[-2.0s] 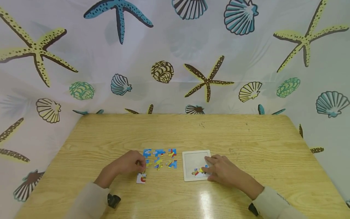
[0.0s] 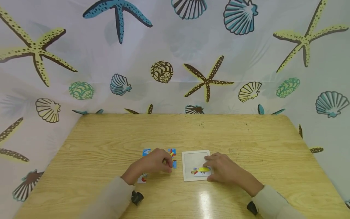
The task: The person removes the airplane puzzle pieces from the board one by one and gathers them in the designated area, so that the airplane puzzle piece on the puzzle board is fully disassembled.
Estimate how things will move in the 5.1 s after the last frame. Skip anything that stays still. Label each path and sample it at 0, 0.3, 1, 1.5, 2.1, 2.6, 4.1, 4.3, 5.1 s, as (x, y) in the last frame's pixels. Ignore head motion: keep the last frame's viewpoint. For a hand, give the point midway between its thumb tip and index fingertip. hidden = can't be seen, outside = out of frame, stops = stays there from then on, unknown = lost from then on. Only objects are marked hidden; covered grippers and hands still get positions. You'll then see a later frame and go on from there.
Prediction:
white edge puzzle piece with red and yellow wing: (196, 172) (196, 172) (196, 172) (198, 172) (197, 172) (197, 172) (198, 174) (195, 174) (176, 172)
left hand: (163, 164) (174, 165) (184, 165) (186, 167) (186, 167) (187, 167) (186, 164) (184, 164) (168, 161)

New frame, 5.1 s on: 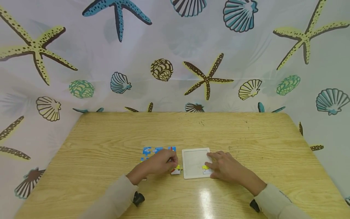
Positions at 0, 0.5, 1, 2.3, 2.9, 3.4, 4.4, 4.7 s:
white edge puzzle piece with red and yellow wing: (176, 170) (163, 171) (157, 173) stops
left hand: (168, 159) (156, 160) (151, 162) (155, 161) (170, 158) (188, 159) (195, 163) (195, 163)

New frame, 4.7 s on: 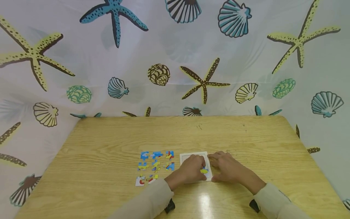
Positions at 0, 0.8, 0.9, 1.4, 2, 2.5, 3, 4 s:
white corner puzzle piece with yellow and blue markings: (205, 172) (205, 171) (206, 172) (204, 174) (196, 172) (185, 173) (177, 175) (168, 178)
left hand: (193, 167) (195, 163) (194, 161) (193, 161) (184, 159) (175, 160) (168, 161) (161, 165)

